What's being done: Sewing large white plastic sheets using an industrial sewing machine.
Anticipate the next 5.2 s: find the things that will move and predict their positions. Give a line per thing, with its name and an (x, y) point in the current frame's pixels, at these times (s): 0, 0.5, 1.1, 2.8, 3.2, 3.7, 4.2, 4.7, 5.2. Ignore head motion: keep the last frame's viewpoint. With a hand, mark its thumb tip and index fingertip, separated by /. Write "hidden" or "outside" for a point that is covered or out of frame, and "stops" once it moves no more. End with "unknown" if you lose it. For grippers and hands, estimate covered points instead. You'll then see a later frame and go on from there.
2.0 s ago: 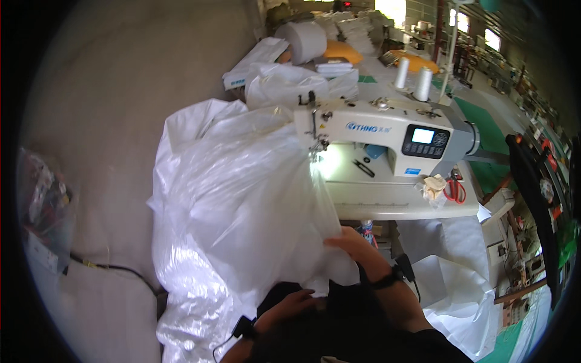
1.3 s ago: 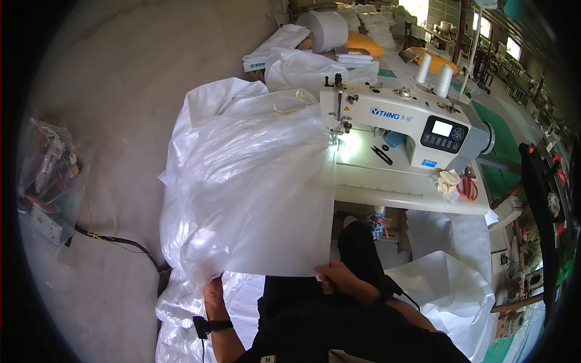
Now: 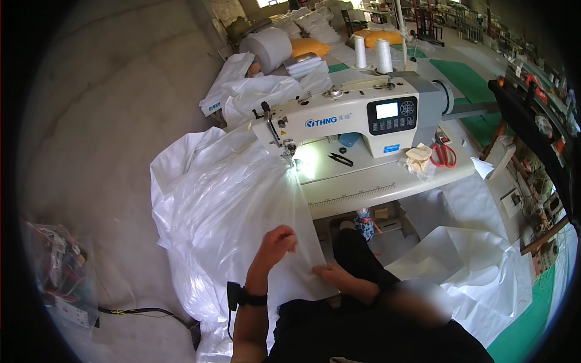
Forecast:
large white plastic sheet: (231, 218) (236, 220) (230, 210) (230, 209) (234, 202) (231, 201) (226, 208) (214, 210) (223, 205)
left hand: (291, 238)/(291, 239) (303, 258)/(303, 257) (242, 225)/(233, 214) (316, 223)/(311, 222) (271, 215)/(263, 206) (268, 220)/(267, 210) (291, 235)/(294, 229) (277, 221)/(276, 218) (225, 235)/(224, 223)
right hand: (313, 270)/(310, 274) (310, 244)/(308, 246) (304, 242)/(304, 217) (307, 233)/(306, 230) (317, 218)/(323, 215) (309, 228)/(303, 231) (303, 237)/(303, 242) (290, 221)/(291, 203) (301, 178)/(289, 177)

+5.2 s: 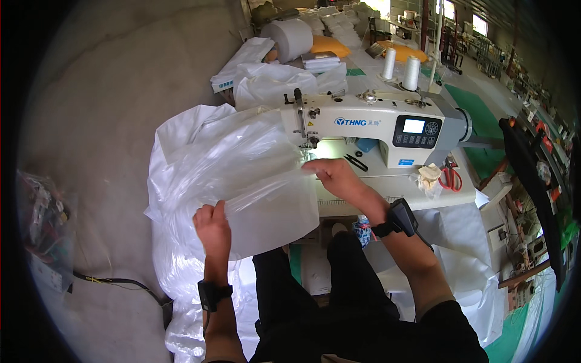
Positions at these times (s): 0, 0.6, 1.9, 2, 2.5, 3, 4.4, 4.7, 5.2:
large white plastic sheet: (231, 186) (239, 184) (226, 178) (226, 174) (220, 162) (227, 149) (218, 162) stops
left hand: (226, 218)/(228, 205) (308, 234)/(304, 221) (213, 227)/(215, 218) (212, 218)/(215, 209) (218, 192)/(221, 184) (241, 176)/(243, 164) (297, 169)/(294, 170) stops
right hand: (319, 174)/(307, 170) (336, 219)/(341, 204) (306, 226)/(309, 208) (306, 218)/(308, 203) (307, 187)/(308, 176) (314, 180)/(308, 173) (307, 172)/(305, 169) (306, 166)/(310, 168) (309, 166)/(312, 170)

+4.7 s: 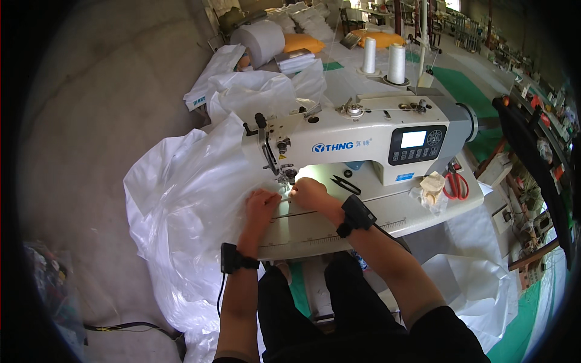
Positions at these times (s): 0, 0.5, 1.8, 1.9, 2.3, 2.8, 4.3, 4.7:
large white plastic sheet: (193, 204) (193, 207) (180, 206) (173, 217) (177, 252) (222, 244) (218, 278) (213, 286)
left hand: (279, 199)/(276, 197) (281, 194)/(276, 193) (199, 232)/(198, 229) (206, 239)/(205, 233) (263, 287)/(247, 271) (223, 281)/(241, 272) (193, 235)/(186, 230) (286, 283)/(278, 285)
right hand: (292, 193)/(296, 194) (295, 192)/(299, 195) (295, 277)/(294, 281) (284, 288)/(284, 286) (254, 319)/(243, 298) (346, 315)/(335, 306) (301, 322)/(300, 321) (292, 327)/(288, 331)

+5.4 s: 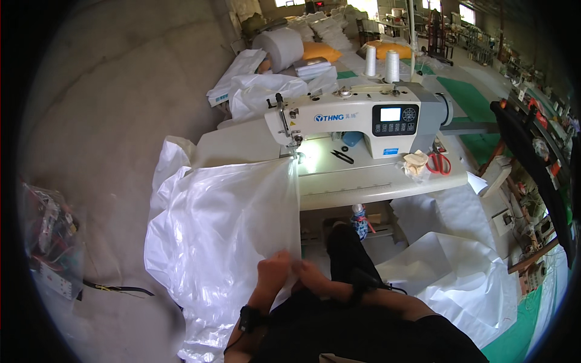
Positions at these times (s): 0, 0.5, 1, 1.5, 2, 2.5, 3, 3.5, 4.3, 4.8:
large white plastic sheet: (225, 234) (225, 236) (225, 231) (225, 219) (226, 208) (226, 193) (231, 194) (229, 195) (229, 193) (226, 210)
left hand: (287, 264)/(286, 261) (302, 274)/(301, 270) (298, 281)/(294, 274) (291, 264)/(289, 264) (292, 234)/(291, 232) (247, 207)/(240, 197) (238, 182)/(229, 172) (236, 179)/(228, 171) (245, 199)/(238, 190) (232, 199)/(226, 188)
right hand: (293, 266)/(288, 268) (295, 252)/(294, 256) (304, 251)/(303, 237) (299, 234)/(304, 212) (297, 206)/(301, 190) (296, 176)/(300, 171) (275, 254)/(278, 258) (284, 234)/(285, 239) (275, 285)/(271, 284) (294, 286)/(293, 284)

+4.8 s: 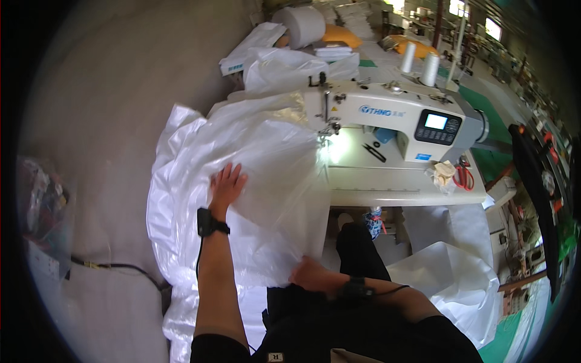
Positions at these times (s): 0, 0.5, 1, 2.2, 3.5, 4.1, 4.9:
large white plastic sheet: (238, 191) (250, 207) (238, 210) (248, 206) (246, 193) (248, 181) (246, 171)
left hand: (245, 178)/(238, 165) (253, 195)/(253, 184) (229, 286)/(222, 272) (320, 305)/(323, 299) (319, 277)/(316, 268) (325, 207)/(323, 197) (319, 182)/(317, 170)
right hand: (303, 280)/(302, 277) (311, 305)/(305, 302) (296, 308)/(289, 307) (315, 252)/(313, 247) (320, 245)/(319, 226) (314, 226)/(318, 206) (326, 211)/(326, 212)

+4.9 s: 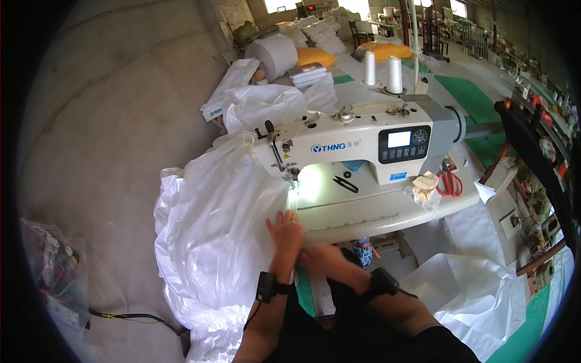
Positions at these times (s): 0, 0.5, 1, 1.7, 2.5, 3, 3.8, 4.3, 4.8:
large white plastic sheet: (225, 227) (220, 222) (215, 225) (211, 228) (184, 237) (156, 263) (217, 243) (209, 289) (140, 257)
black thread snips: (346, 184) (341, 180) (308, 203) (293, 194) (346, 191) (359, 194) stops
left hand: (298, 225)/(294, 213) (290, 205)/(292, 197) (276, 193)/(274, 192) (271, 195)/(270, 193) (227, 247)/(228, 244) (213, 318)/(210, 313) (219, 278)/(234, 268) outside (249, 272)/(255, 265)
right hand: (306, 252)/(307, 253) (349, 191)/(350, 183) (314, 209)/(316, 204) (299, 208)/(301, 194) (326, 230)/(331, 209) (187, 212)/(179, 207) (249, 218)/(232, 222) (266, 262)/(266, 248) (284, 290)/(283, 295)

